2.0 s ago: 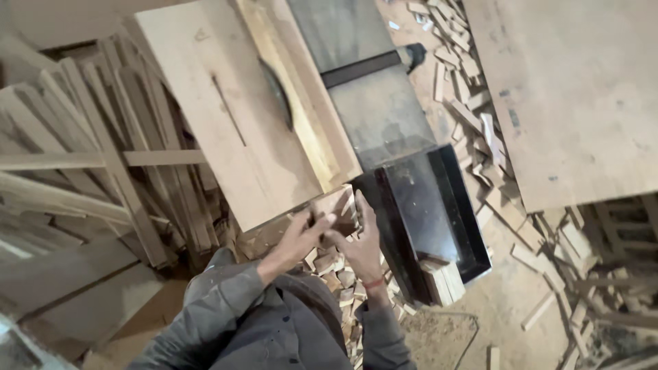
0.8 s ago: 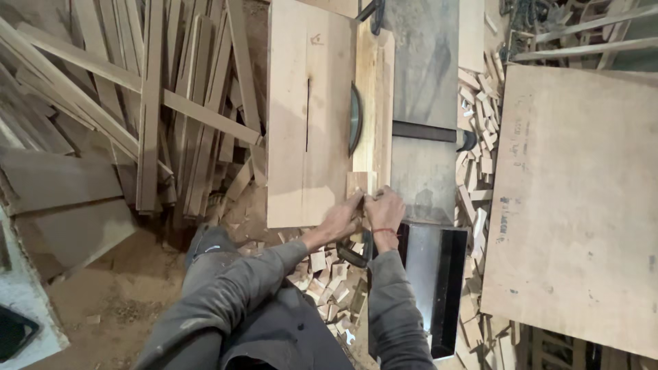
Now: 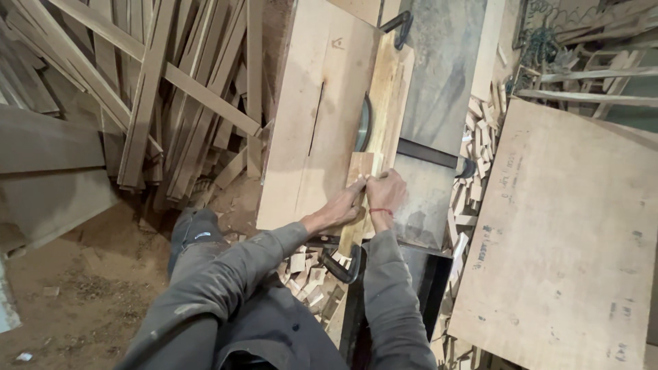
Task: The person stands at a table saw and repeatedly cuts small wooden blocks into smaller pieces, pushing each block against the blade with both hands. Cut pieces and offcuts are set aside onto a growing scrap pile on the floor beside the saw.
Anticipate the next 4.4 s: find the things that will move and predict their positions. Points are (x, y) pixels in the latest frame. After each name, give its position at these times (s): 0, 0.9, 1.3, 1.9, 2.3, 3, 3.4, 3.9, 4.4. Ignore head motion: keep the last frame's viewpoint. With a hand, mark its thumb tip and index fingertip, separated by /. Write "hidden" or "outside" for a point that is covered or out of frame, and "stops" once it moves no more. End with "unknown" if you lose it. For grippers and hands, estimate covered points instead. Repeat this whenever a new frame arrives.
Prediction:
small wooden block: (365, 169) (370, 151) (371, 145) (385, 108) (376, 188) (341, 117) (331, 221) (358, 208) (361, 199)
left hand: (361, 202)/(374, 171) (366, 192)/(374, 157) (368, 198)/(378, 178) (317, 209)/(330, 188) (335, 181)/(336, 154) (345, 108)/(339, 94) (329, 212)/(330, 209) (330, 234)/(341, 228) (348, 228)/(361, 200)
right hand: (371, 174)/(380, 175) (374, 154)/(384, 158) (377, 147)/(385, 148) (386, 110)/(398, 114) (389, 200)/(393, 191) (343, 268)/(348, 255) (349, 266)/(358, 253) (366, 207)/(373, 204) (363, 201)/(373, 205)

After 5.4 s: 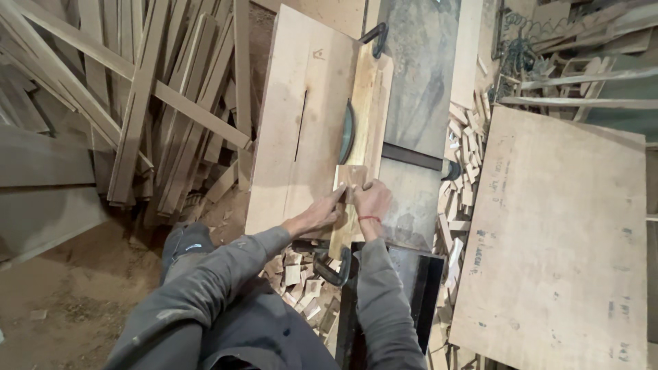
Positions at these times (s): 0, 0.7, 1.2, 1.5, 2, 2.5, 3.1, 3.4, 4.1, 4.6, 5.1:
small wooden block: (351, 179) (353, 166) (354, 157) (354, 150) (361, 128) (352, 172) (316, 192) (313, 245) (348, 195) (347, 194) (351, 173)
left hand: (341, 210)/(350, 176) (359, 213)/(358, 171) (356, 200)/(358, 166) (352, 192)/(361, 161) (342, 209)/(358, 195) (293, 208)/(301, 179) (296, 200)/(305, 192) (302, 248)/(305, 241) (340, 220)/(347, 192) (345, 233)/(349, 203) (357, 211)/(361, 182)
right hand: (354, 180)/(362, 185) (357, 167)/(368, 171) (362, 154)/(369, 161) (360, 148)/(367, 153) (361, 125)/(368, 132) (359, 177)/(359, 179) (339, 263)/(345, 250) (345, 262)/(351, 252) (350, 205)/(359, 205) (348, 201)/(359, 202) (354, 175)/(365, 176)

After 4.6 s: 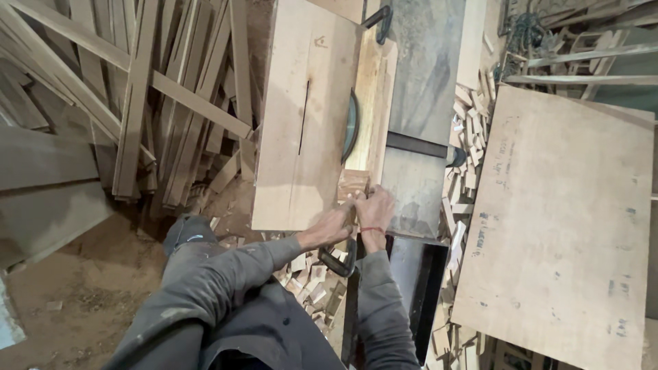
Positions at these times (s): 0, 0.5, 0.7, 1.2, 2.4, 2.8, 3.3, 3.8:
small wooden block: (355, 185) (359, 164) (360, 159) (361, 153) (369, 187) (337, 154) (335, 233) (350, 206)
left hand: (354, 225)/(357, 195) (366, 203)/(369, 173) (366, 196)/(364, 159) (368, 192)/(365, 154) (346, 203)/(356, 177) (322, 163)/(327, 154) (328, 238)/(330, 232) (341, 224)/(344, 202)
right hand: (356, 192)/(367, 193) (362, 166)/(372, 167) (363, 161)/(374, 161) (365, 154)/(376, 155) (376, 194)/(385, 190) (341, 256)/(352, 240) (320, 267)/(321, 259) (359, 204)/(363, 205)

